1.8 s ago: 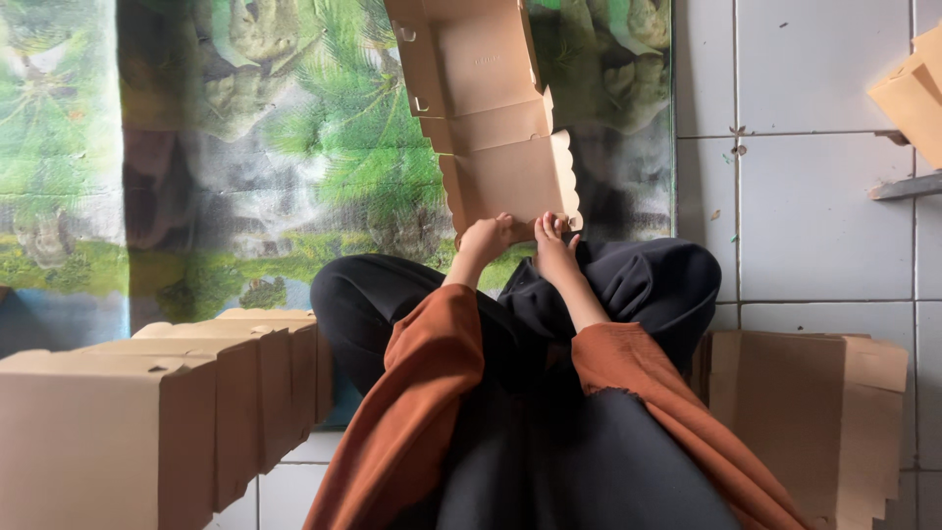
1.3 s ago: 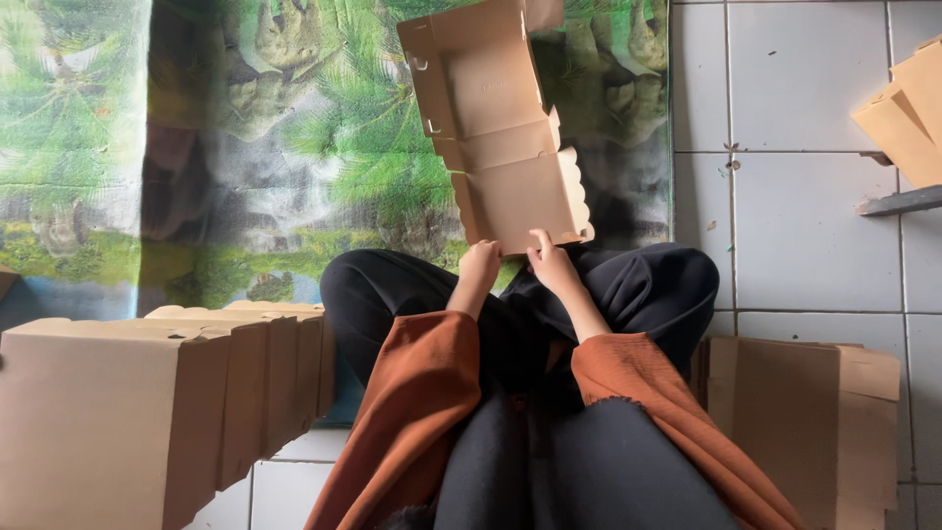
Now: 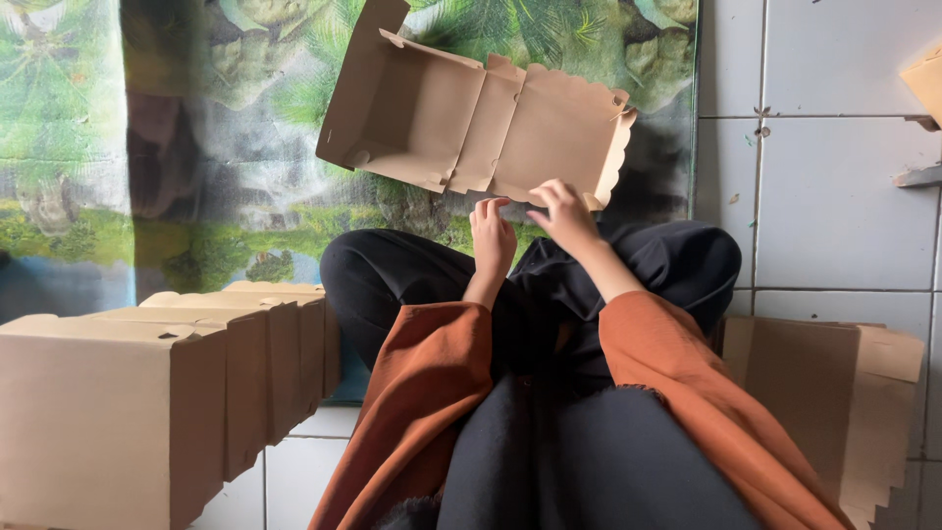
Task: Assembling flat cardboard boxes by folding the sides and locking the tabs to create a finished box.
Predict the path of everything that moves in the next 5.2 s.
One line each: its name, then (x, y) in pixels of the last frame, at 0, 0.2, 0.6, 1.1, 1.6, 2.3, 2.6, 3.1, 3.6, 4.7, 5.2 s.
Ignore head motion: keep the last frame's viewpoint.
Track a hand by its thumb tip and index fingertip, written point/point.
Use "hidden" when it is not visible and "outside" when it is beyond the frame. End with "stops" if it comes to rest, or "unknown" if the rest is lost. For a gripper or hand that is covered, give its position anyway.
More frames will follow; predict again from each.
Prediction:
brown cardboard box with scalloped lid: (487, 132) (487, 132) (502, 139) (502, 150) (506, 144) (502, 148) (502, 147) (500, 146) (502, 145) (537, 150) (533, 140)
left hand: (502, 226)/(507, 205) (496, 227)/(501, 213) (499, 218)/(513, 216) (514, 234)/(517, 198) (517, 217)/(540, 189) (525, 222)/(542, 194) (524, 222)/(541, 193) (524, 221)/(540, 193) (520, 226)/(541, 190) (493, 220)/(509, 197) (502, 194)/(503, 187)
right hand: (531, 212)/(530, 192) (516, 211)/(517, 192) (555, 198)/(551, 201) (544, 193)/(551, 194) (547, 183)/(576, 160) (568, 226)/(558, 192) (583, 220)/(570, 188) (586, 219)/(590, 186) (589, 215)/(609, 184) (565, 235)/(553, 235) (561, 222)/(535, 181)

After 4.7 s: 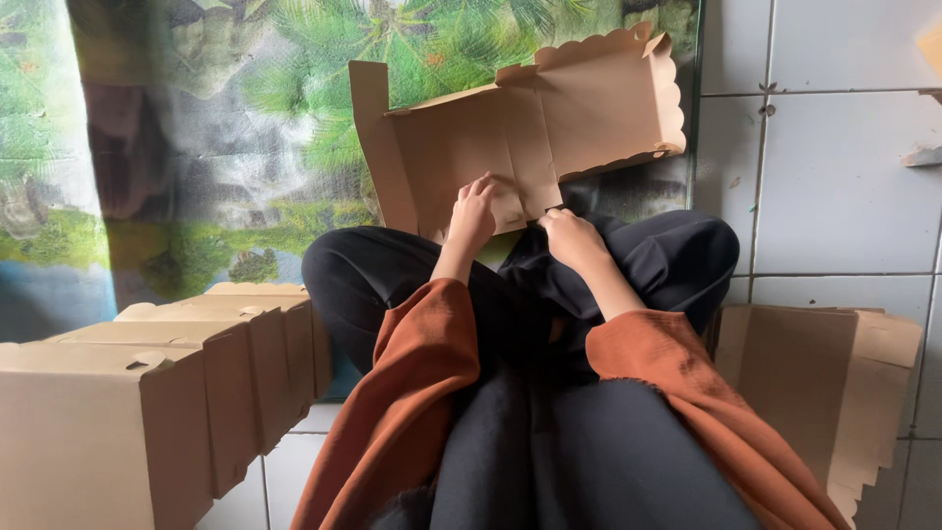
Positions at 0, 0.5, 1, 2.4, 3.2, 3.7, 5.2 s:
brown cardboard box with scalloped lid: (525, 140) (521, 128) (520, 126) (585, 85) (585, 78) (586, 82) (532, 63)
left hand: (481, 214)/(498, 190) (490, 186)/(491, 179) (488, 202)/(498, 189) (465, 207)/(455, 163) (476, 202)/(484, 159) (463, 208)/(459, 152) (405, 185)/(403, 156)
right hand: (557, 231)/(544, 231) (553, 216)/(524, 173) (541, 211)/(523, 174) (545, 215)/(525, 201) (557, 193)/(551, 141) (580, 185)/(569, 161) (578, 173)/(584, 160)

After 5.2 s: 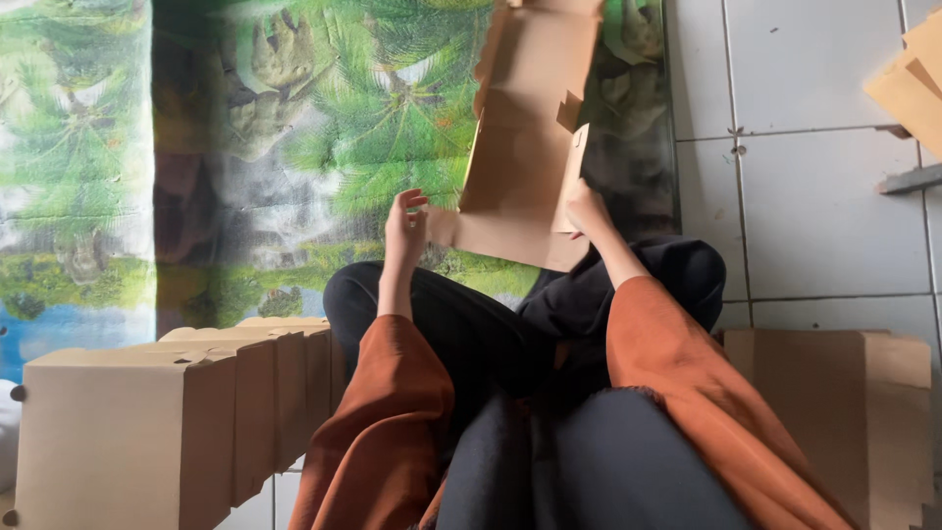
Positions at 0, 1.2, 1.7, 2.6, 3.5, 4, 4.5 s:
brown cardboard box with scalloped lid: (527, 115) (506, 109) (506, 110) (495, 124) (494, 127) (485, 128) (484, 130)
left hand: (421, 215)/(419, 190) (451, 237)/(446, 218) (454, 229)/(459, 214) (462, 230)/(440, 210) (464, 236)/(465, 233) (474, 235)/(473, 231) (477, 230)/(473, 237)
right hand: (574, 204)/(578, 193) (466, 274)/(457, 219) (474, 262)/(467, 232) (495, 265)/(493, 261) (502, 243)/(505, 244) (487, 231)/(489, 230) (478, 231)/(478, 231)

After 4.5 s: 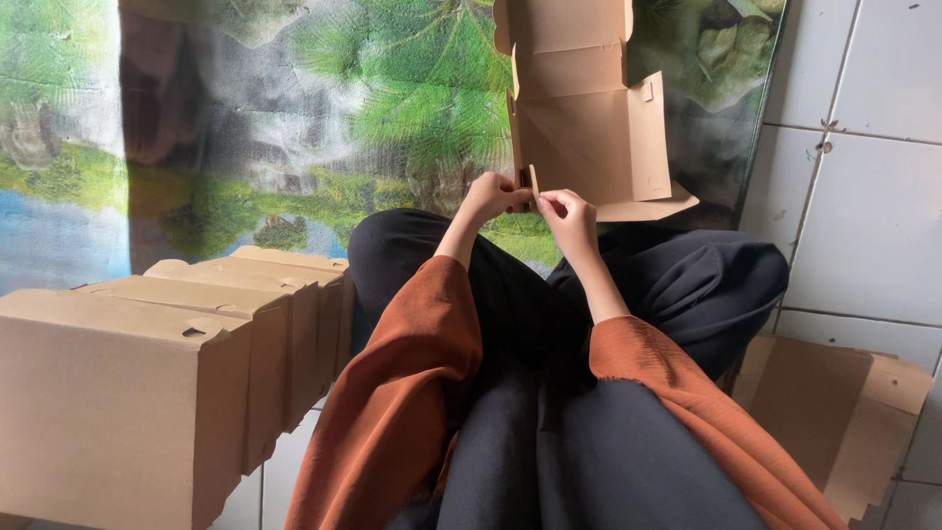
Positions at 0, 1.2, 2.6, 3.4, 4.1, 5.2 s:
brown cardboard box with scalloped lid: (570, 74) (565, 78) (571, 71) (576, 76) (579, 102) (569, 102)
left hand: (530, 194)/(521, 199) (530, 203)/(525, 203) (530, 196)/(517, 206) (515, 195)/(507, 205) (622, 270)/(613, 245) (582, 236)/(572, 221)
right hand: (539, 200)/(537, 199) (528, 208)/(527, 198) (546, 197)/(548, 191) (676, 177)/(687, 173) (628, 219)/(636, 218) (610, 214)/(621, 220)

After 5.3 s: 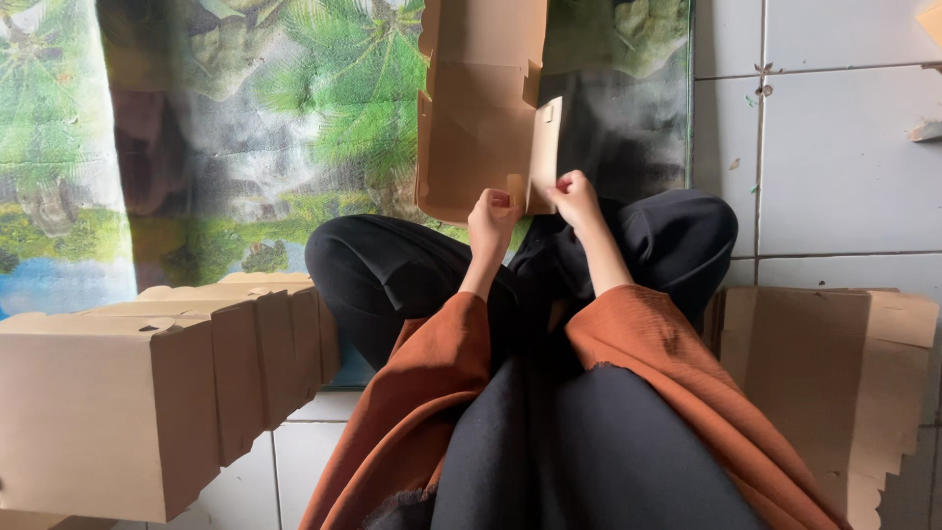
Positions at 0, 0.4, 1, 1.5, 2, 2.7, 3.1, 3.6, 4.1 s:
right hand: (546, 189)/(558, 183) (523, 202)/(540, 187) (516, 201)/(535, 187) (514, 199)/(530, 188) (518, 196)/(530, 188) (519, 197)/(531, 188) (520, 197)/(535, 188) (518, 196)/(531, 192) (512, 196)/(536, 199)

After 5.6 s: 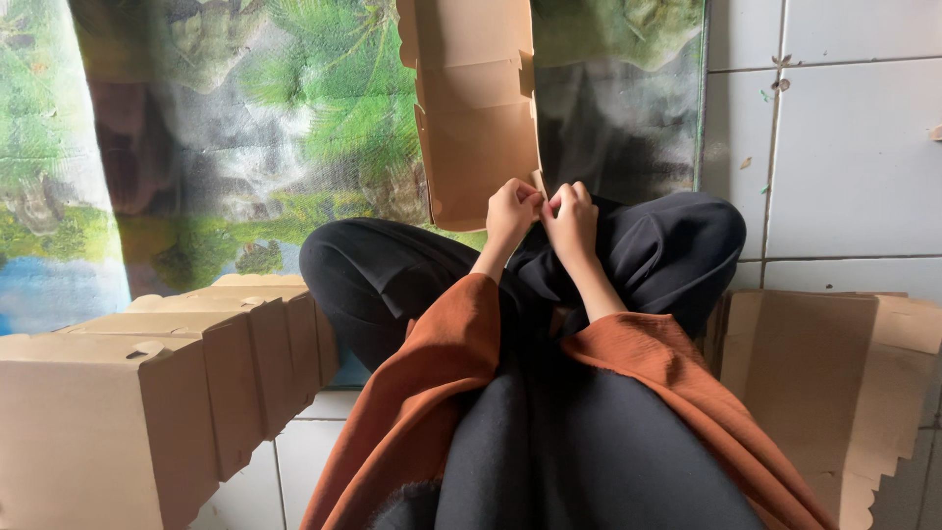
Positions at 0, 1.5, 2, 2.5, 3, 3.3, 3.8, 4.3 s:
brown cardboard box with scalloped lid: (471, 87) (477, 85) (484, 79) (493, 82) stops
left hand: (541, 198)/(536, 196) (448, 209)/(449, 213) (448, 202)/(446, 204) stops
right hand: (546, 206)/(556, 207) (561, 184)/(565, 194) (562, 187)/(566, 195) stops

